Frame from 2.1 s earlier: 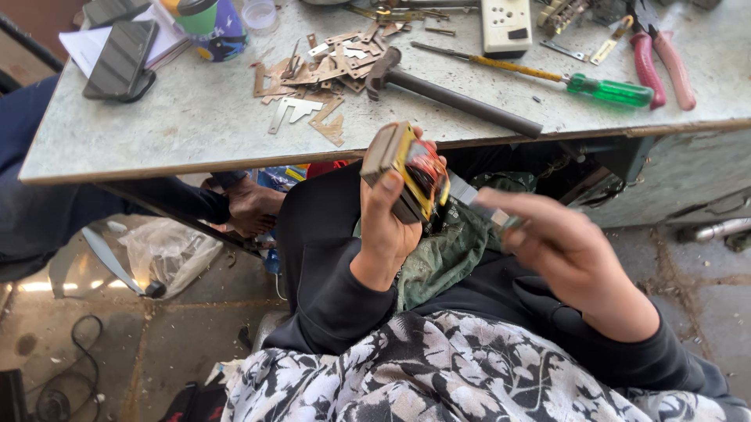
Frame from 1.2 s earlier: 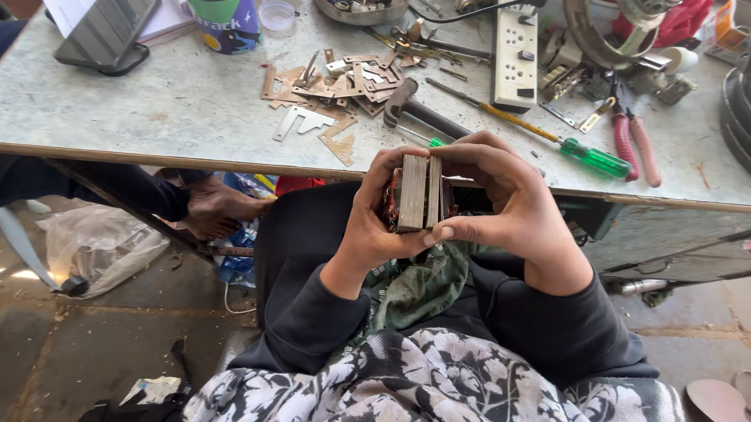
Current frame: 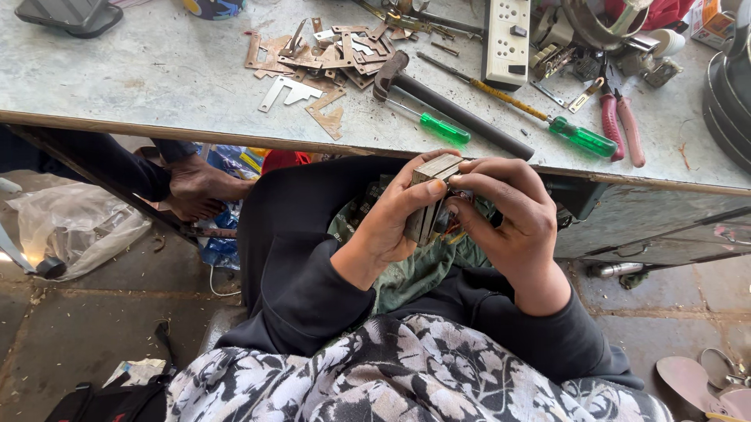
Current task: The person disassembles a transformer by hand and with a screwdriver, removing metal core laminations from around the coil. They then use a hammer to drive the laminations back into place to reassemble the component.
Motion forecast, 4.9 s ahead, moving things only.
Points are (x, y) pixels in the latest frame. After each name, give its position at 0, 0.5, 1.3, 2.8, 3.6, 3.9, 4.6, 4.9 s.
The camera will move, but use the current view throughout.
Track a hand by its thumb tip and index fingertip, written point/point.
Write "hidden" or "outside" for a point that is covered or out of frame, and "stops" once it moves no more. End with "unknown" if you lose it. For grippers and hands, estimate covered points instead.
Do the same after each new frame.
transformer with copper coil: (435, 197) (449, 201) (439, 206) (478, 190) (446, 198) (433, 199) (443, 220) (455, 231)
left hand: (436, 186)/(453, 149) (456, 209)/(468, 158) (414, 173)/(466, 172) (434, 204)/(448, 157) (440, 175)/(450, 152) (419, 182)/(420, 148) (406, 211)/(422, 164) (404, 219)/(434, 177)
right hand: (448, 201)/(458, 178) (476, 199)/(482, 180) (493, 202)/(495, 174) (505, 191)/(493, 192) (473, 188)/(466, 189) (457, 212)/(456, 206) (445, 273)/(481, 207) (457, 286)/(506, 228)

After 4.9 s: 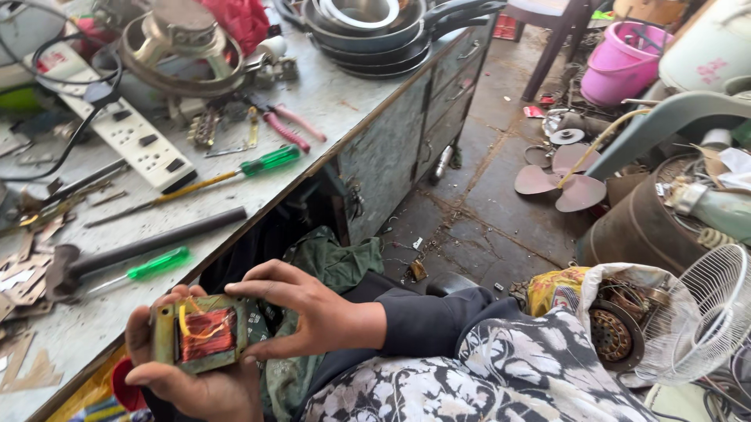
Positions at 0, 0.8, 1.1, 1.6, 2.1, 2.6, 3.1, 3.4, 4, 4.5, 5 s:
transformer with copper coil: (202, 333) (241, 332) (235, 334) (239, 329) (178, 334) (91, 367) (103, 356) (106, 359) (129, 336) (127, 356) (122, 375)
short green-handled screwdriver: (140, 271) (140, 271) (140, 271) (140, 271) (140, 271) (140, 271) (140, 271) (164, 214) (152, 216) stops
brass-coloured core lamination: hidden hidden hidden (271, 292) (262, 255) (80, 272) (119, 278) stops
dark claw hammer: (143, 244) (143, 244) (143, 244) (143, 244) (143, 244) (143, 244) (143, 244) (169, 195) stops
long screwdriver with yellow shaft and green handle: (196, 186) (196, 186) (196, 186) (196, 186) (196, 186) (196, 186) (196, 186) (236, 170) (221, 180) stops
left hand: (131, 386)/(148, 313) (182, 374)/(200, 302) (176, 368)/(200, 301) (176, 342)/(213, 288) (84, 378)/(132, 311) outside/(26, 347) outside/(35, 347) outside/(42, 351) (50, 409)/(72, 335) outside/(58, 378) outside/(55, 393)
right hand: (253, 362)/(233, 288) (277, 371)/(257, 294) (280, 351)/(253, 296) (280, 279)/(272, 274) (266, 248)/(256, 236) (135, 256)/(112, 228) (169, 223)/(167, 201) (182, 208)/(184, 180) (182, 360)/(149, 297) (196, 357)/(165, 339) (192, 389)/(166, 373)

